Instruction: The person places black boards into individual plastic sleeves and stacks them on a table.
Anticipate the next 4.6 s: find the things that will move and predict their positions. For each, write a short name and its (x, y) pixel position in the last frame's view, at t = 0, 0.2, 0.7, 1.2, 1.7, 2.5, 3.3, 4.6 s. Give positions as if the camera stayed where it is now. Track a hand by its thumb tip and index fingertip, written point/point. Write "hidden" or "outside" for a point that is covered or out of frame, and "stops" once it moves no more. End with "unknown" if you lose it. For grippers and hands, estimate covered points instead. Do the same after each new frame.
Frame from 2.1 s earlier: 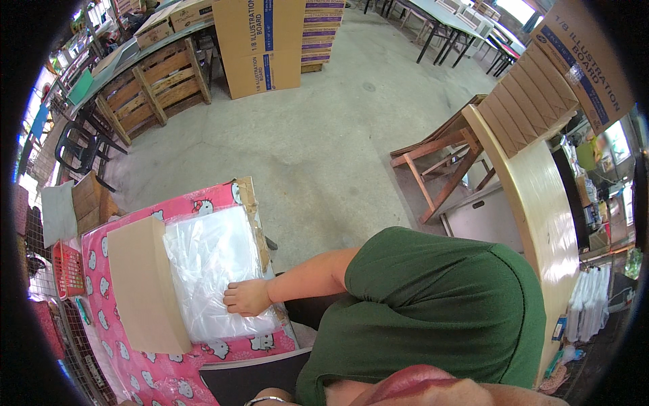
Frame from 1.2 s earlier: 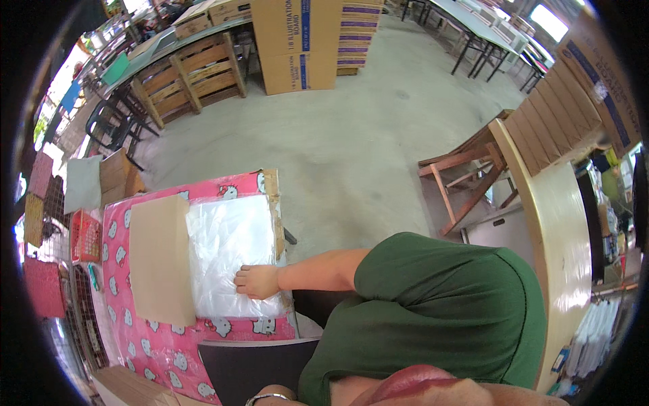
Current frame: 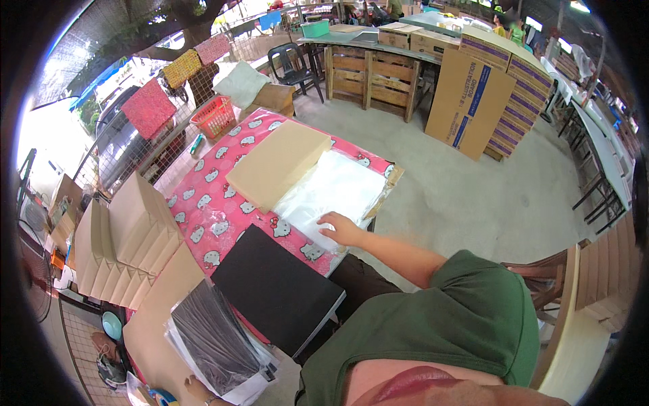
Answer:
stack of black boards in plastic sleeves: (220, 342) (222, 344) (221, 339) (220, 337) (195, 362) (189, 209) (212, 278) (216, 270)
left hand: (184, 378)/(182, 376) (194, 378)/(195, 384) (207, 358)/(204, 368) (206, 366)/(212, 364) (203, 393)/(186, 388) (222, 316)/(211, 314) (163, 308)/(130, 290) (155, 283)/(148, 276)
right hand: (319, 234)/(317, 227) (322, 255)/(319, 246) (304, 281)/(301, 270) (302, 297)/(298, 287) (300, 307)/(294, 293) (265, 226)/(270, 178) (244, 241)/(243, 219) (219, 218)/(193, 178)

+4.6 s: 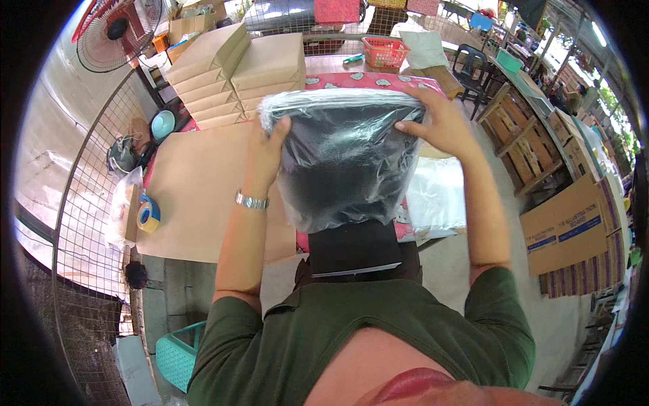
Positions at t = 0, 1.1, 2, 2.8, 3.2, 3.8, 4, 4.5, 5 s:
stack of black boards in plastic sleeves: (345, 157) (328, 194) (339, 197) (323, 192) (338, 171) (335, 163) (341, 164) (317, 167) (340, 111)
left hand: (288, 118)/(278, 108) (371, 214)/(373, 176) (341, 196)/(345, 160) (287, 175)/(263, 162) (383, 169)/(367, 136) (296, 172)/(242, 150) (307, 204)/(280, 187) (298, 230)/(287, 221) (314, 163)/(303, 157)
right hand: (398, 126)/(405, 82) (386, 194)/(399, 168) (360, 144)/(371, 119) (358, 181)/(386, 166) (384, 191)/(388, 187) (377, 197)/(380, 191) (365, 211)/(373, 204) (348, 213)/(358, 208) (370, 150)/(376, 143)

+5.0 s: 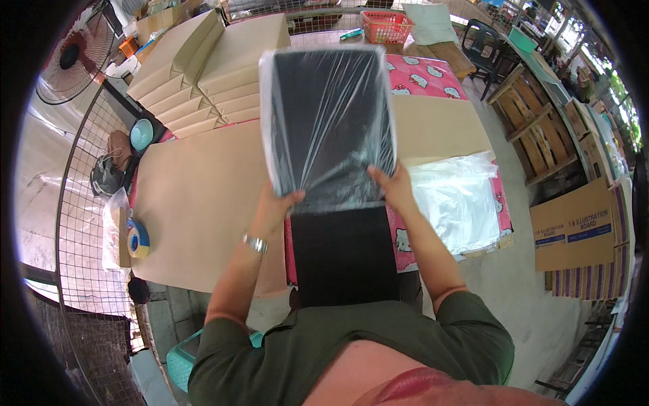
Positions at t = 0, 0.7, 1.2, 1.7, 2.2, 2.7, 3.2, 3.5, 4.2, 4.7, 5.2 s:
stack of black boards in plastic sleeves: (329, 127) (333, 92) stops
left hand: (301, 192)/(288, 182) (306, 124)/(305, 126) (288, 165)/(287, 155) (325, 281)/(330, 276) (329, 289)/(331, 285) (290, 253)/(291, 247) (286, 253)/(284, 244) (284, 255)/(284, 248) (294, 265)/(294, 259) (267, 196)/(259, 182) (306, 117)/(298, 111)
right hand: (371, 169)/(379, 157) (354, 109)/(372, 114) (397, 171)/(398, 155) (460, 218)/(465, 208) (434, 221)/(440, 216) (387, 157)/(388, 152) (338, 130)/(343, 112) (356, 150)/(357, 137) (445, 185)/(449, 176) (396, 162)/(396, 156) (362, 113)/(367, 118)

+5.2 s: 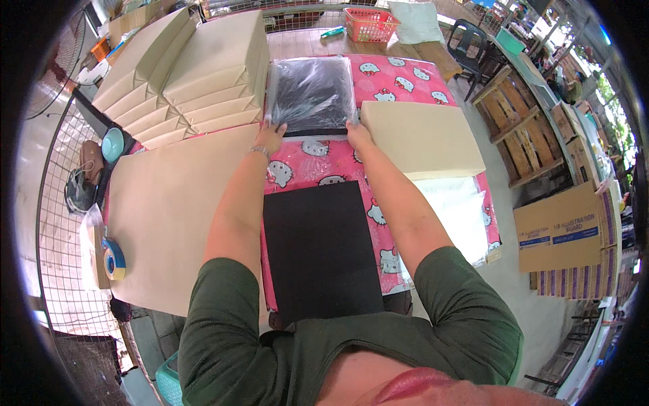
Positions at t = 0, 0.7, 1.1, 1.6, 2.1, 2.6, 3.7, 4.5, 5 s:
stack of black boards in plastic sleeves: (310, 96) (318, 77) (405, 114) (424, 119) (415, 119) (429, 119) (421, 128) (425, 132) (425, 132)
left hand: (284, 124)/(275, 117) (279, 126)/(276, 114) (344, 91)/(337, 73) (361, 98)/(355, 81) (359, 96)/(354, 84) (386, 82)/(365, 88) (400, 145)/(389, 123) (385, 151)/(374, 124) (281, 288)/(276, 276)
right hand: (345, 120)/(350, 125) (350, 70)/(362, 63) (479, 110)/(474, 91) (486, 135)/(483, 127) (467, 150)/(467, 145) (497, 120)/(489, 132) (462, 128)/(464, 118) (474, 157)/(487, 147) (431, 260)/(439, 243)

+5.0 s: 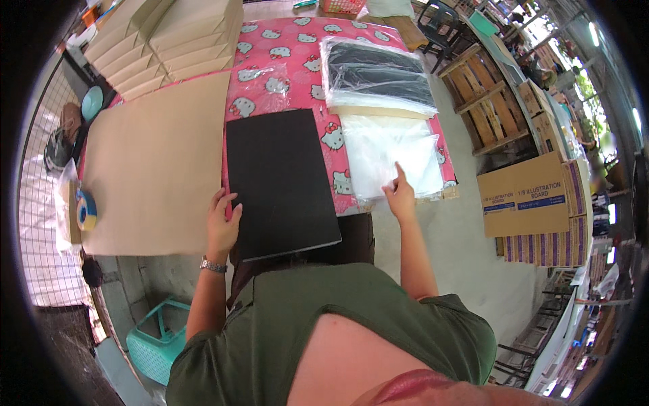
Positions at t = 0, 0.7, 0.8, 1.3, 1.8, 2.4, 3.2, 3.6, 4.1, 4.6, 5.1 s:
clear plastic sleeve: hidden hidden hidden hidden (391, 157) (392, 162) (372, 219) (330, 230) (291, 223) (266, 241) (315, 232)
left hand: (239, 205)/(235, 194) (246, 216)/(245, 206) (250, 215)/(249, 204) (259, 214)/(260, 205) (268, 223)/(269, 213) (297, 226)/(298, 214) (310, 217)/(309, 205) (299, 208)/(298, 194) (263, 206)/(263, 196) (210, 217)/(217, 223) (275, 224)/(283, 205)
right hand: (385, 189)/(392, 174) (419, 145)/(425, 138) (417, 147)/(426, 138) (379, 187)/(376, 173) (368, 191)/(380, 191) (385, 168)/(395, 178) (320, 197)/(321, 200) (306, 184)/(305, 183) (286, 214)/(286, 207) (273, 202)/(271, 206) (311, 168)/(305, 180)

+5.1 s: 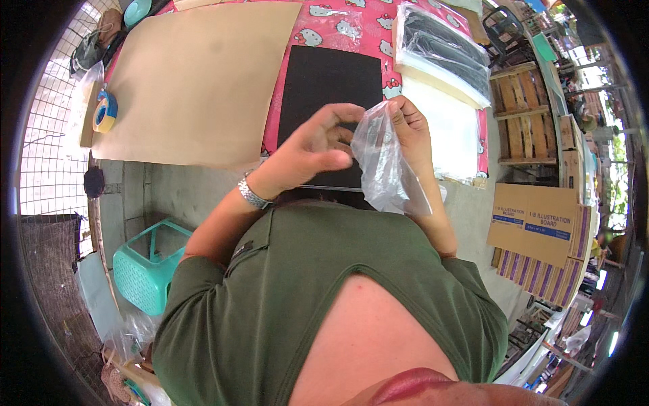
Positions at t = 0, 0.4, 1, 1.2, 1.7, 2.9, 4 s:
clear plastic sleeve: (385, 162) (369, 166) (308, 141) (338, 156) (329, 170) (330, 92) (367, 22)
black board: (330, 99) (330, 99) (330, 99) (330, 99) (330, 99) (328, 134) (343, 100)
left hand: (353, 140)/(362, 126) (314, 96)/(321, 105) (248, 74)/(261, 80) (222, 102)/(239, 105) (245, 124)/(276, 118) (268, 69)/(279, 69) outside
right hand: (396, 101)/(384, 111) (391, 172)/(381, 173) (377, 210)/(351, 174) (446, 181)/(439, 177) (398, 172)/(392, 166) (393, 89)/(385, 74) (450, 32)/(445, 25)

